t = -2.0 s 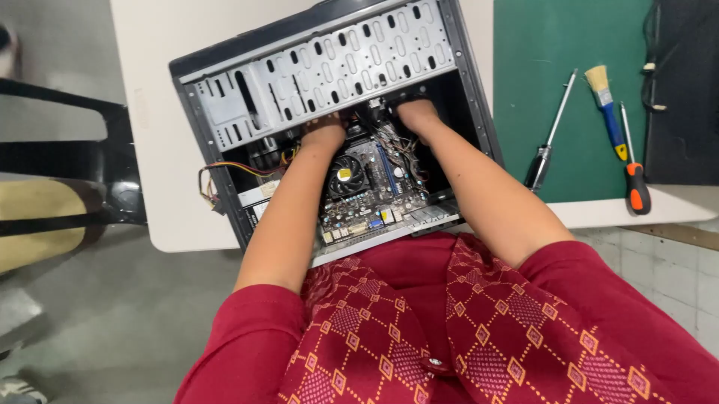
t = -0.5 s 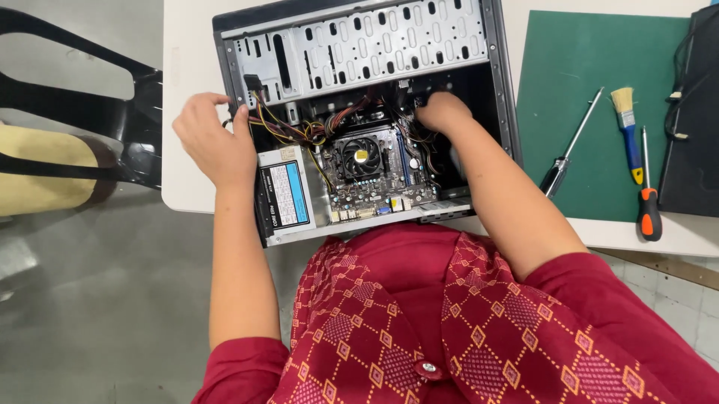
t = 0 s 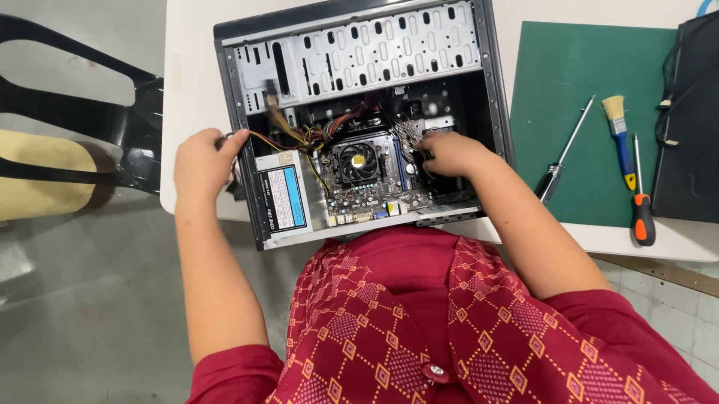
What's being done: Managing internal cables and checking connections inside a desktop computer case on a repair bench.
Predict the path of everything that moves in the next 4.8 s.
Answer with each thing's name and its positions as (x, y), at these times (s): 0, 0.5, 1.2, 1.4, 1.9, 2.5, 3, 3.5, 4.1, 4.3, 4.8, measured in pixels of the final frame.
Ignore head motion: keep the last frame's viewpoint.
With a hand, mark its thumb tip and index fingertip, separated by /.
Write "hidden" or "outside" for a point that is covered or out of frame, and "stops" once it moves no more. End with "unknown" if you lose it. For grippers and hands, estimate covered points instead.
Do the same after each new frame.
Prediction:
yellow-black power cable with Molex plugs: (249, 134) (201, 122) (236, 137) stops
multicolored power cable bundle with flat black connectors: (294, 129) (294, 129) (319, 125) (358, 130) (359, 145) (354, 156) (365, 151) (371, 124) (362, 115) (366, 113) (381, 118)
left hand: (248, 133)/(229, 156) (182, 127)/(174, 125) (326, 142)/(316, 141) (364, 154)/(357, 156) (310, 142)/(314, 137) (309, 151)/(313, 148) (320, 162)/(319, 154) (312, 161)/(316, 153) (341, 126)/(321, 129) (344, 117)/(334, 125) (372, 126)/(355, 120)
right hand: (426, 163)/(419, 146) (425, 137)/(416, 133) (418, 140)/(416, 136) (393, 152)/(387, 138) (388, 137)/(392, 138) (381, 152)/(382, 146) (398, 137)/(400, 122) (405, 115)/(405, 109) (396, 112)/(395, 107) (397, 109)/(391, 105) (407, 115)/(407, 115)

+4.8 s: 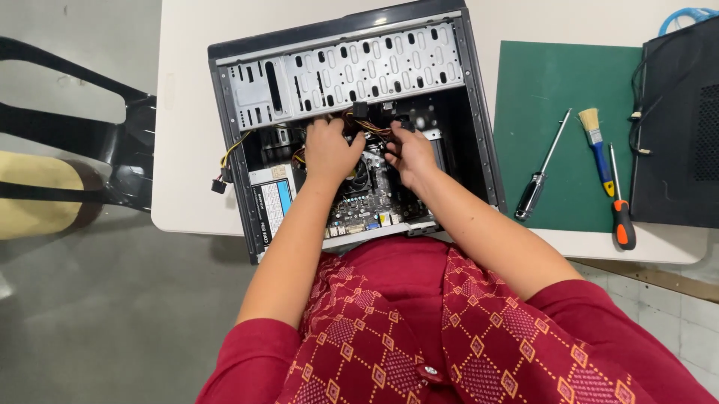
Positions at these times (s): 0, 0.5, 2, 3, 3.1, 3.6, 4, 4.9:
multicolored power cable bundle with flat black connectors: (368, 127) (377, 141) (379, 147) (373, 146) (374, 148) (372, 138) (386, 135) (384, 151)
left hand: (360, 135)/(344, 129) (356, 129)/(354, 134) (378, 122)/(372, 123) (361, 116)/(378, 124) (360, 116)/(378, 123) (372, 136)/(382, 135) (380, 131)/(388, 137) (371, 128)/(356, 130)
right hand: (394, 124)/(394, 125) (401, 127)/(403, 127) (392, 144)/(399, 141) (390, 136)/(396, 141) (387, 146)/(389, 144) (383, 148)/(385, 140) (395, 110)/(390, 134) (420, 134)/(417, 126)

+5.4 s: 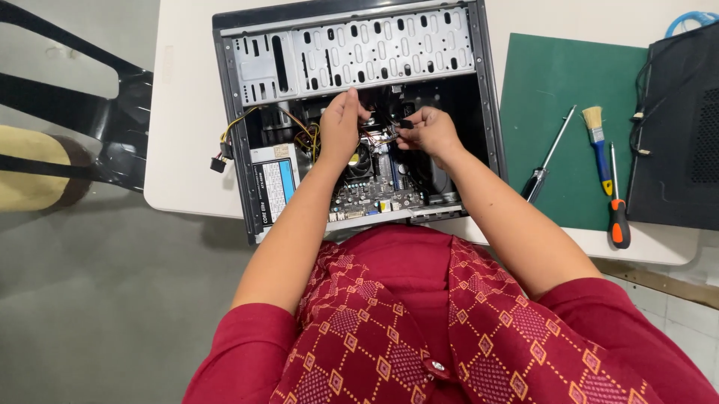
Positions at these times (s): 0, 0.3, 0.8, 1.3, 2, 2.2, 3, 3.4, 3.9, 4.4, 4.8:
multicolored power cable bundle with flat black connectors: (380, 137) (381, 137) (380, 158) (384, 153) (381, 148) (382, 148) (382, 147) (383, 143) stops
left hand: (350, 87)/(364, 114) (366, 99)/(366, 120) (368, 95)/(368, 112) (387, 85)/(381, 104) (379, 89)/(380, 120) (384, 90)/(385, 118) (394, 86)/(379, 97) (398, 81)/(377, 96) (403, 81)/(377, 100) (404, 85)/(381, 101) (406, 83)/(384, 98)
right hand: (400, 132)/(403, 124) (399, 137)/(401, 125) (400, 143)/(400, 142) (401, 135)/(399, 134) (399, 115)/(400, 117) (398, 116)/(399, 117) (400, 113)/(401, 115) (396, 119)/(404, 108) (395, 120)/(406, 111) stops

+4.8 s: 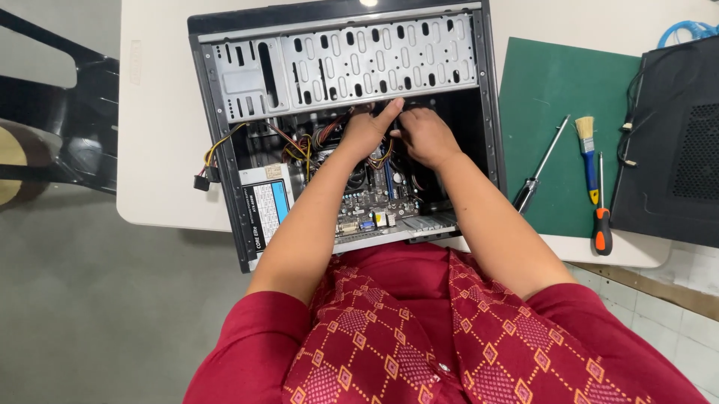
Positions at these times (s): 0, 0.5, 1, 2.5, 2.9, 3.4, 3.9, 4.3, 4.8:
right hand: (393, 133)/(402, 125) (393, 132)/(402, 127) (390, 132)/(396, 131) (398, 170)/(398, 148) (396, 133)/(403, 134) (390, 128)/(403, 133) stops

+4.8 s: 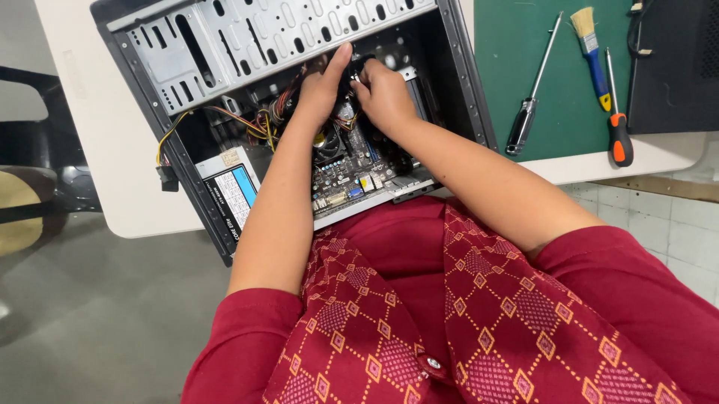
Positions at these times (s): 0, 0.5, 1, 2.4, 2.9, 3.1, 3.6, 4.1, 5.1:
multicolored power cable bundle with flat black connectors: (347, 120) (346, 121) (346, 121) (354, 116) (353, 113) (353, 112) (352, 110) (348, 104) (317, 77)
left hand: (349, 46)/(332, 52) (348, 50)/(330, 48) (349, 50)/(330, 71) (346, 48)/(344, 68) (347, 43)/(341, 58) (347, 44)/(348, 55) (346, 40)/(345, 69) (334, 122)/(321, 114) (326, 132)/(326, 109)
right hand: (355, 83)/(367, 85) (365, 88)/(374, 88) (364, 86)/(375, 89) (353, 88)/(373, 71) (353, 85)/(350, 56) (356, 83)/(350, 60) (354, 83)/(352, 48) (370, 96)/(380, 71) (335, 61)/(337, 74)

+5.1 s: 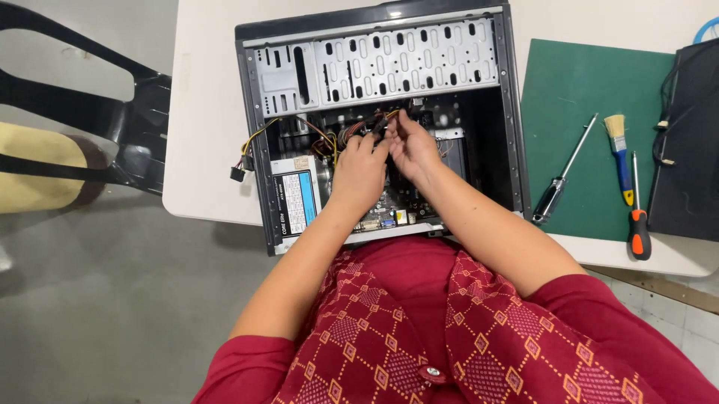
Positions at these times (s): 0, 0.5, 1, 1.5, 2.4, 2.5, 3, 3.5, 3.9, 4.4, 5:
multicolored power cable bundle with flat black connectors: (384, 119) (383, 113) (377, 113) (387, 116) (381, 128) (386, 130) (397, 133) (390, 129) (389, 127) (386, 123) (377, 125)
left hand: (382, 163)/(387, 145) (366, 121)/(372, 120) (359, 117)/(364, 124) (394, 112)/(378, 127) (357, 110)/(354, 107) (355, 111)/(353, 108) (359, 118)/(354, 115) (356, 115)/(353, 118) (359, 121)/(359, 126) (368, 141)/(366, 130) (282, 143)/(260, 109)
right hand: (401, 110)/(399, 120) (400, 110)/(396, 118) (386, 122)/(389, 112) (374, 140)/(375, 125) (385, 149)/(386, 132) (403, 148)/(401, 134) (423, 137)/(421, 131) (398, 164)/(394, 144) (387, 165)/(390, 137) (385, 157)/(391, 130) (393, 168)/(392, 136)

